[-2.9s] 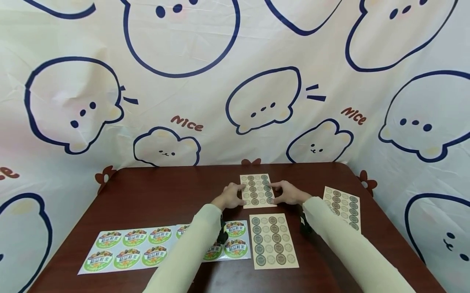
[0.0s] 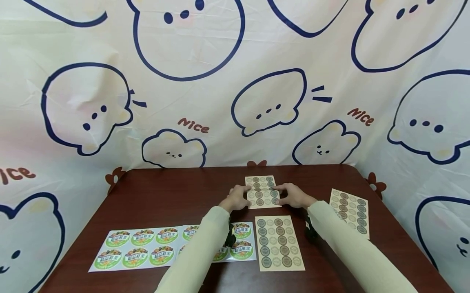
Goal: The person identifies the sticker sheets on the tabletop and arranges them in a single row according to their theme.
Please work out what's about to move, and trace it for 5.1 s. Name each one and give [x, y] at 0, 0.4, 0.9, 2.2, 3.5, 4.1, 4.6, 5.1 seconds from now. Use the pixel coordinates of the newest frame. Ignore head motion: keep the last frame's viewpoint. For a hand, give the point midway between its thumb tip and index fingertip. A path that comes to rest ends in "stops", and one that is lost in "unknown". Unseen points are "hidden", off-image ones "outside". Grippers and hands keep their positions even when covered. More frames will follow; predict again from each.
beige sheet of round stickers: [263, 192] [262, 192] [264, 192] [268, 193] [282, 198] [292, 205] [301, 213] [310, 222]
left hand: [247, 195] [247, 195] [248, 195] [252, 192] [263, 196] [272, 204] [281, 210] [290, 219]
right hand: [269, 195] [269, 195] [270, 194] [275, 192] [291, 198] [301, 206] [310, 214] [320, 224]

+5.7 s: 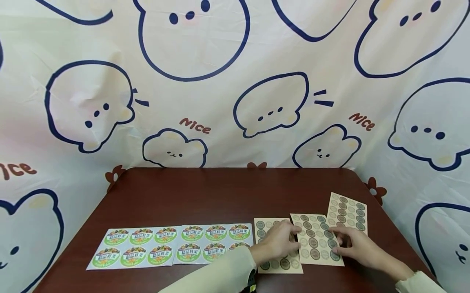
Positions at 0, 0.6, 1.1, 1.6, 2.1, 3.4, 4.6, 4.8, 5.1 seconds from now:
beige sheet of round stickers: [347, 216] [347, 216] [347, 216] [347, 216] [347, 216] [348, 214] [332, 197] [325, 195] [314, 193]
left hand: [296, 236] [296, 244] [294, 246] [294, 246] [296, 237] [292, 221] [273, 208] [271, 207] [265, 204]
right hand: [322, 239] [322, 244] [322, 245] [322, 245] [324, 237] [351, 222] [335, 202] [327, 201] [317, 198]

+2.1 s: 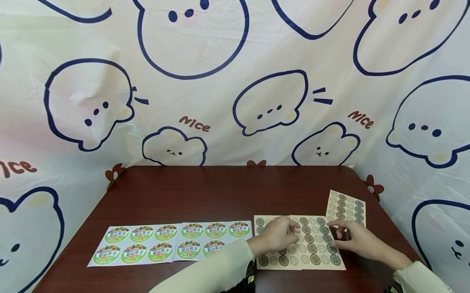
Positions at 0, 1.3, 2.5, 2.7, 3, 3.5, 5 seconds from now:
beige sheet of round stickers: [346, 213] [347, 212] [330, 195] [323, 193] [313, 191] [298, 190] [274, 194]
left hand: [295, 234] [291, 218] [273, 206] [271, 205] [265, 202] [260, 196] [260, 196]
right hand: [322, 234] [349, 219] [333, 200] [326, 198] [316, 196] [301, 195] [278, 196]

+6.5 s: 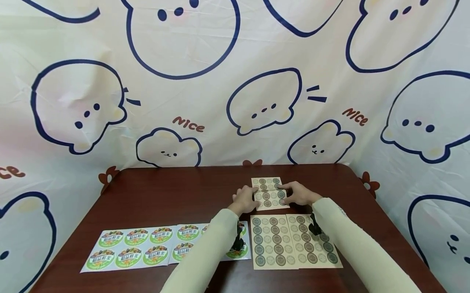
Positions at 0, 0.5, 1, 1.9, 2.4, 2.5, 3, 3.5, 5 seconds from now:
beige sheet of round stickers: [269, 193] [269, 194] [271, 193] [280, 190] [289, 195] [290, 196] [297, 200] [304, 203] [323, 215]
left hand: [255, 195] [254, 195] [255, 192] [262, 188] [269, 193] [271, 194] [278, 196] [285, 201] [303, 212]
right hand: [274, 194] [274, 194] [276, 189] [282, 184] [290, 187] [292, 188] [300, 190] [307, 195] [328, 208]

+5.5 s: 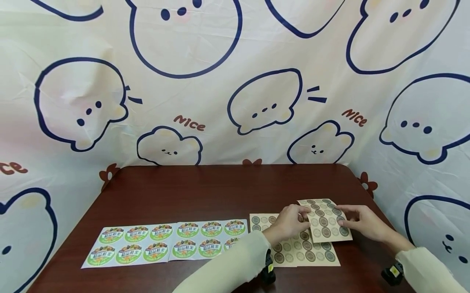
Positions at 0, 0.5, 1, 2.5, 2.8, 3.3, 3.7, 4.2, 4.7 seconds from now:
beige sheet of round stickers: [325, 220] [331, 221] [337, 224] [350, 235] stops
left hand: [307, 217] [313, 219] [318, 222] [332, 233] [333, 235] [335, 236] [335, 241] [330, 246] [332, 247]
right hand: [331, 214] [337, 216] [343, 218] [357, 231] [357, 233] [358, 234] [357, 236] stops

